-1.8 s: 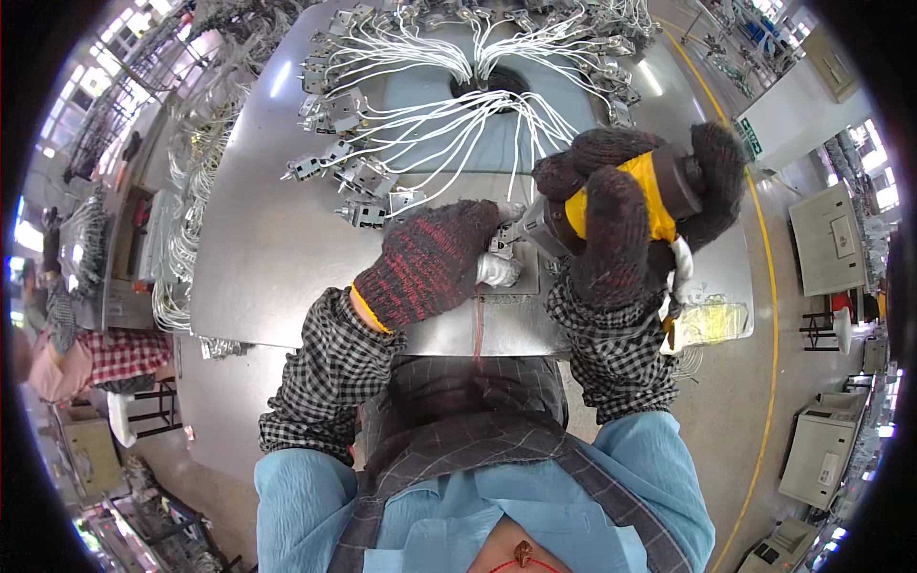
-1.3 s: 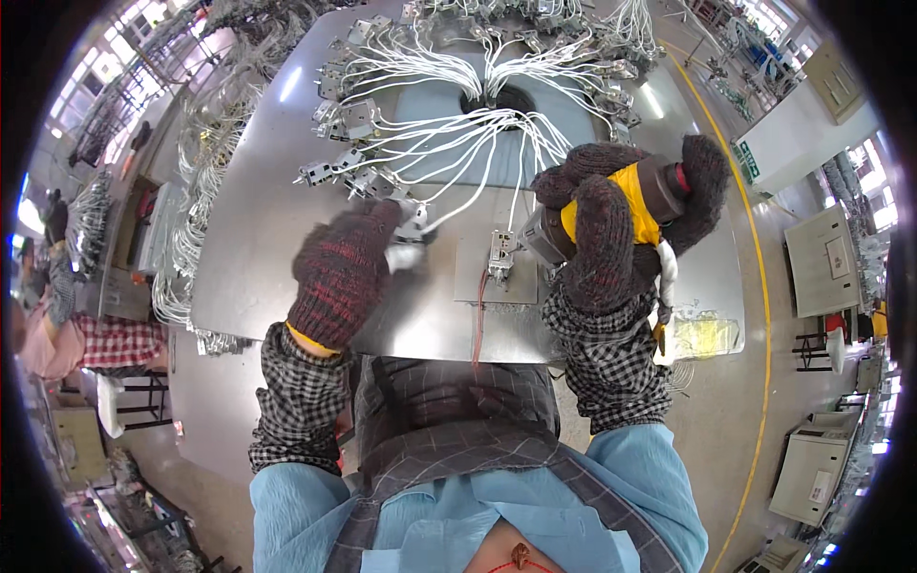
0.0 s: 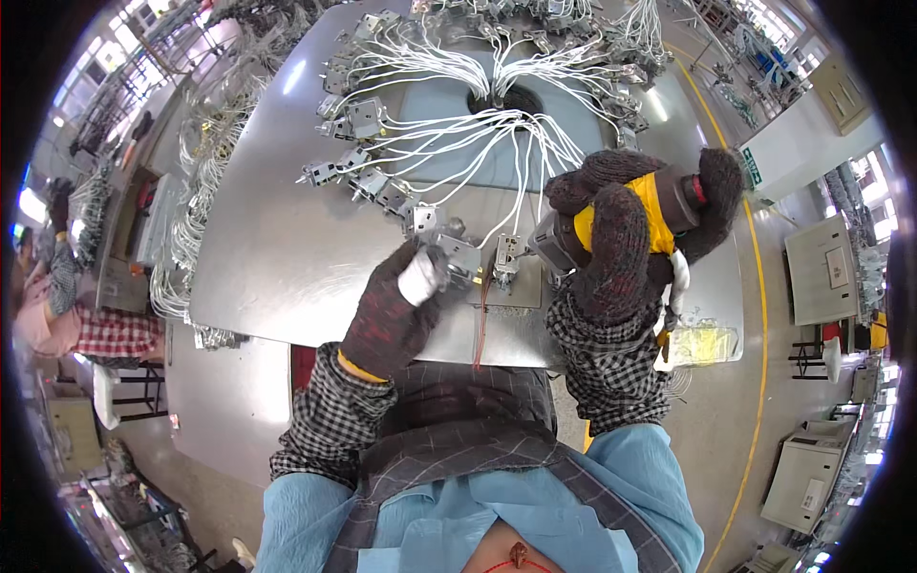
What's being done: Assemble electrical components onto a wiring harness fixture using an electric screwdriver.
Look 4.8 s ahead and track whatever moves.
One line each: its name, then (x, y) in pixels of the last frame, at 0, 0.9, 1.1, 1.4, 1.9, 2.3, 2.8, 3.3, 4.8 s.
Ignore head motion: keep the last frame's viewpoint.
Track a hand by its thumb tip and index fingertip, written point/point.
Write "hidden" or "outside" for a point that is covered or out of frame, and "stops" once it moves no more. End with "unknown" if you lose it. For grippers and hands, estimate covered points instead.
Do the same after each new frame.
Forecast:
yellow electric screwdriver: (625, 219) (601, 219) (602, 217) (614, 227) (618, 237) (640, 223) (637, 219) (598, 216) (619, 224)
metal thermostat with white lead: (458, 258) (503, 257) (499, 259) (499, 259) (499, 259) (499, 259) (499, 259) hidden hidden
metal thermostat with white lead: (420, 218) (420, 218) (444, 233) (445, 229) (447, 223) (455, 225) (466, 228) (478, 232) (504, 254)
left hand: (460, 279)/(452, 234) (513, 301)/(503, 222) (481, 289)/(469, 186) (503, 302)/(498, 198) (451, 234)/(458, 182) (494, 210)/(479, 180) (515, 259)/(504, 192) (497, 269)/(488, 207) (507, 288)/(507, 203)
right hand: (623, 192)/(713, 143) (561, 185)/(667, 117) (585, 194)/(693, 129) (603, 200)/(718, 152) (644, 217)/(703, 171) (630, 199)/(664, 172) (647, 214)/(678, 166) (586, 201)/(629, 143) (592, 200)/(708, 147)

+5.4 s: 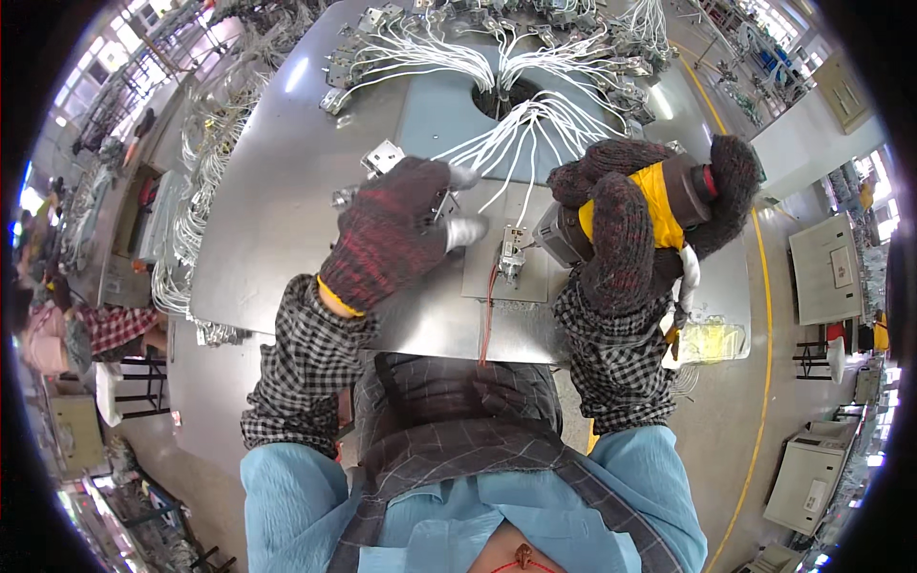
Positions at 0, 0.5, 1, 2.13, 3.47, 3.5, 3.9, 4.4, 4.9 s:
yellow electric screwdriver: (630, 209) (634, 206) (634, 204) (639, 213) (661, 202) (660, 202) (632, 209) stops
metal thermostat with white lead: (441, 209) (443, 235) (443, 235) (443, 235) (513, 239) (512, 243) (516, 248) stops
metal thermostat with white lead: hidden hidden hidden hidden (386, 211) (386, 211) (386, 211) (386, 211) (425, 183)
metal thermostat with white lead: hidden hidden hidden (300, 139) (320, 182) stops
left hand: (469, 219)/(463, 174) (392, 167)/(394, 104) (396, 233)/(389, 166) (441, 215)/(455, 136) (524, 283)/(505, 226) (527, 286)/(509, 227) (515, 292)/(515, 221) (431, 251)/(419, 182) (443, 214)/(435, 146)
right hand: (597, 182)/(717, 124) (669, 177)/(685, 124) (613, 168)/(727, 130) (625, 182)/(703, 131) (667, 179)/(745, 133) (660, 176)/(744, 136) (595, 180)/(713, 133) (611, 177)/(697, 121) (608, 179)/(712, 127)

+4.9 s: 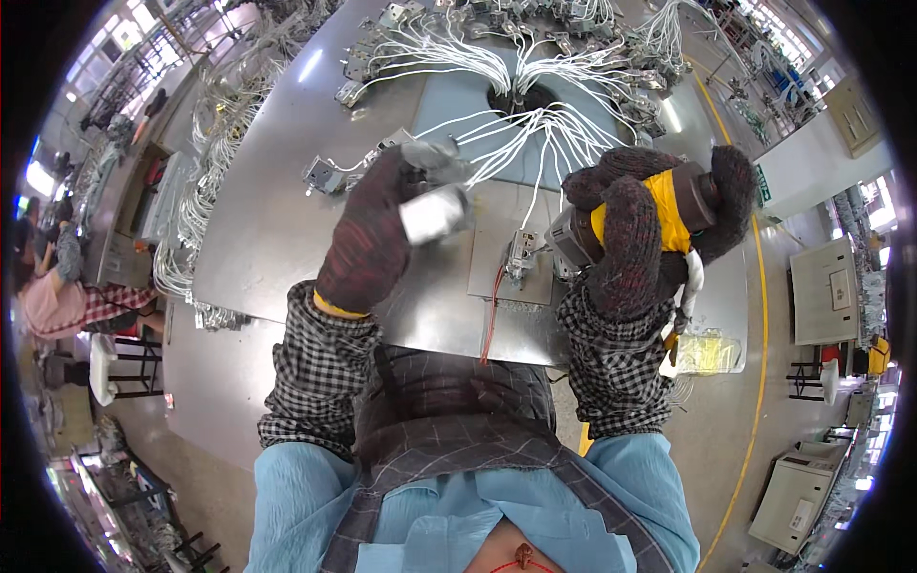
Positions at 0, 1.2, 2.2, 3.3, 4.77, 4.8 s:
yellow electric screwdriver: (639, 212) (668, 213) (640, 215) (698, 214) (639, 221) (640, 221)
metal thermostat with white lead: (441, 179) (528, 247) (531, 249) (531, 249) hidden hidden
metal thermostat with white lead: hidden (453, 214) (453, 214) (522, 239) (557, 280) (557, 280)
metal thermostat with white lead: hidden (396, 169) (417, 183) (435, 194) (477, 198) (473, 200)
left hand: (456, 211)/(452, 144) (536, 288)/(518, 229) (417, 207)/(412, 162) (546, 283)/(532, 214) (486, 218)/(494, 167) (489, 226)/(491, 173)
right hand: (621, 188)/(723, 145) (663, 183)/(743, 152) (615, 182)/(710, 136) (710, 189)/(762, 158) (610, 186)/(722, 148) (612, 185)/(722, 149)

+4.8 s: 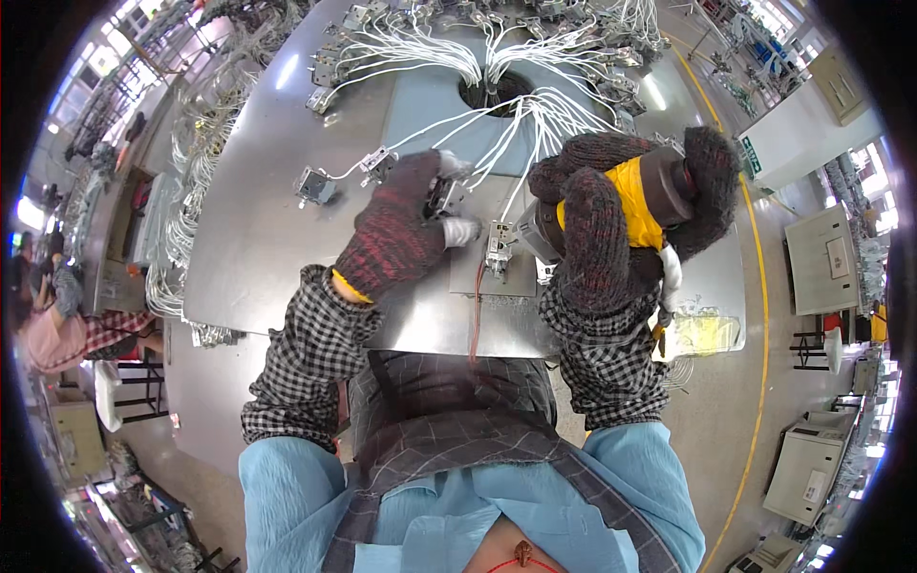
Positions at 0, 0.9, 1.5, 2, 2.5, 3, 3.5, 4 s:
yellow electric screwdriver: (613, 205) (643, 189) (614, 194) (614, 192) (615, 195) (647, 183) (642, 194) (612, 196)
metal thermostat with white lead: (446, 196) (493, 231) (499, 244) (499, 244) (499, 244) (499, 244) (499, 244) hidden
metal thermostat with white lead: hidden (423, 226) (423, 226) (423, 226) (440, 220) (462, 231) (501, 240) (525, 255)
metal thermostat with white lead: hidden hidden hidden (410, 190) hidden hidden hidden (440, 225)
left hand: (465, 221)/(463, 167) (502, 282)/(491, 215) (463, 257)/(471, 163) (407, 213)/(406, 179) (448, 194)/(460, 162) (490, 258)/(482, 199) (520, 286)/(498, 222) (443, 258)/(442, 199)
right hand: (581, 169)/(698, 121) (629, 159)/(730, 122) (586, 157)/(701, 109) (576, 160)/(693, 105) (583, 165)/(693, 112) (656, 152)/(730, 110) (634, 168)/(728, 122) (570, 168)/(692, 114)

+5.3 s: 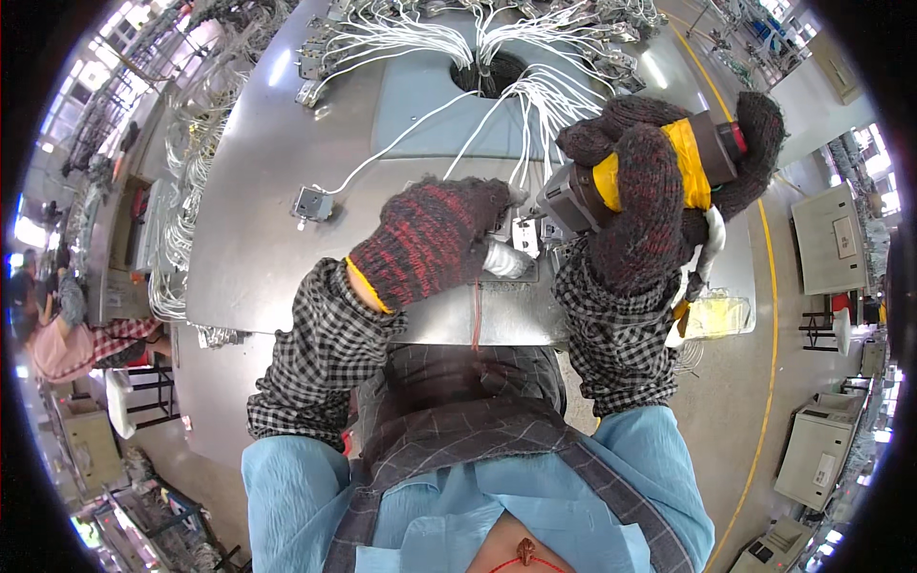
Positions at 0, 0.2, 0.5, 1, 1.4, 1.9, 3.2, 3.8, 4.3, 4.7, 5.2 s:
yellow electric screwdriver: (649, 170) (633, 171) (614, 176) (619, 170) (683, 163) (667, 163) (616, 178) (688, 170) (642, 173) (615, 191) (697, 150)
metal thermostat with white lead: (497, 226) (503, 229) (546, 240) stops
metal thermostat with white lead: hidden hidden hidden (418, 206) (489, 190) (487, 211) (533, 231) stops
metal thermostat with white lead: (314, 205) (314, 205) (314, 205) (314, 205) (314, 205) (314, 205) (336, 227) (506, 228) (499, 229) (497, 223) (498, 236)
left hand: (516, 270)/(503, 201) (512, 272)/(500, 209) (464, 250)/(464, 159) (415, 221)/(423, 164) (492, 223)/(482, 168) (511, 245)/(500, 183) (375, 248)/(353, 187) (508, 255)/(513, 186) (511, 265)/(504, 206) (500, 260)/(498, 184) (493, 267)/(503, 204)
right hand: (633, 130)/(738, 91) (611, 135)/(717, 88) (567, 153)/(699, 89) (579, 145)/(695, 83) (690, 132)/(762, 108) (671, 132)/(757, 100) (686, 160)/(626, 79) (695, 141)/(754, 111) (619, 138)/(718, 92) (552, 165)/(693, 95) (704, 119)/(742, 87)

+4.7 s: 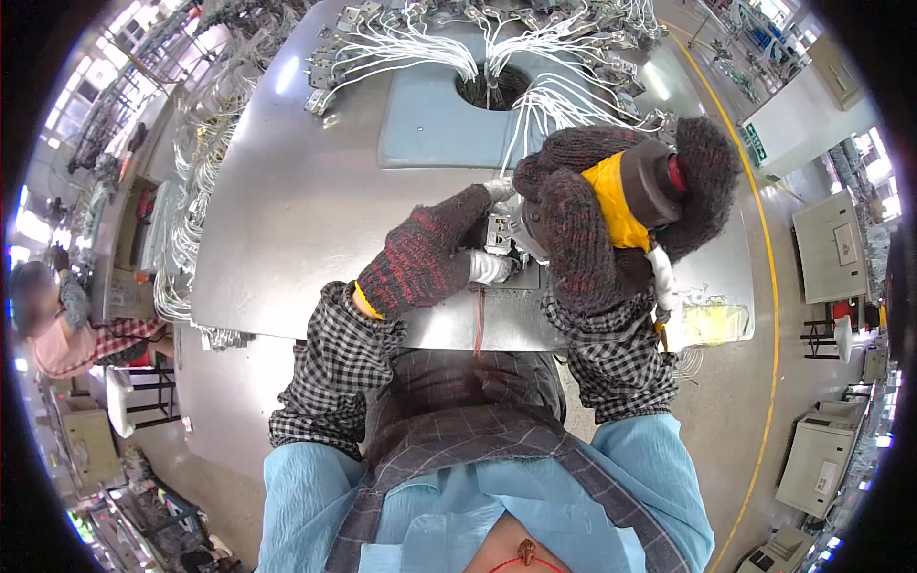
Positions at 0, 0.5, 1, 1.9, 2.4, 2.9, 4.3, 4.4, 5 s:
yellow electric screwdriver: (609, 201) (691, 160) (702, 179) (683, 149) (802, 234) (725, 155) (650, 173) (650, 172) (639, 168)
metal thermostat with white lead: (499, 232) (500, 245) (461, 256) hidden hidden hidden hidden hidden hidden
bundle of white-wired thermostats: (559, 106) (559, 106) (584, 127) (624, 182) (744, 212) (184, 451) hidden hidden hidden
bundle of white-wired thermostats: (398, 49) (398, 49) (398, 49) (398, 49) (398, 49) (398, 49) (373, 55) (366, 57) (449, 137)
left hand: (502, 268)/(501, 195) (495, 275)/(505, 214) (490, 101)/(498, 116) (652, 90)/(638, 130) (717, 184)/(710, 156) (138, 375)/(154, 367) (442, 94)/(438, 68) (442, 92)/(438, 68) (522, 102)/(507, 74)
right hand: (550, 176)/(683, 107) (697, 130)/(736, 98) (736, 150)/(737, 134) (669, 138)/(661, 115) (818, 226)/(803, 180) (727, 130)/(702, 105) (675, 150)/(654, 112) (674, 150)/(652, 112) (662, 140)/(646, 108)

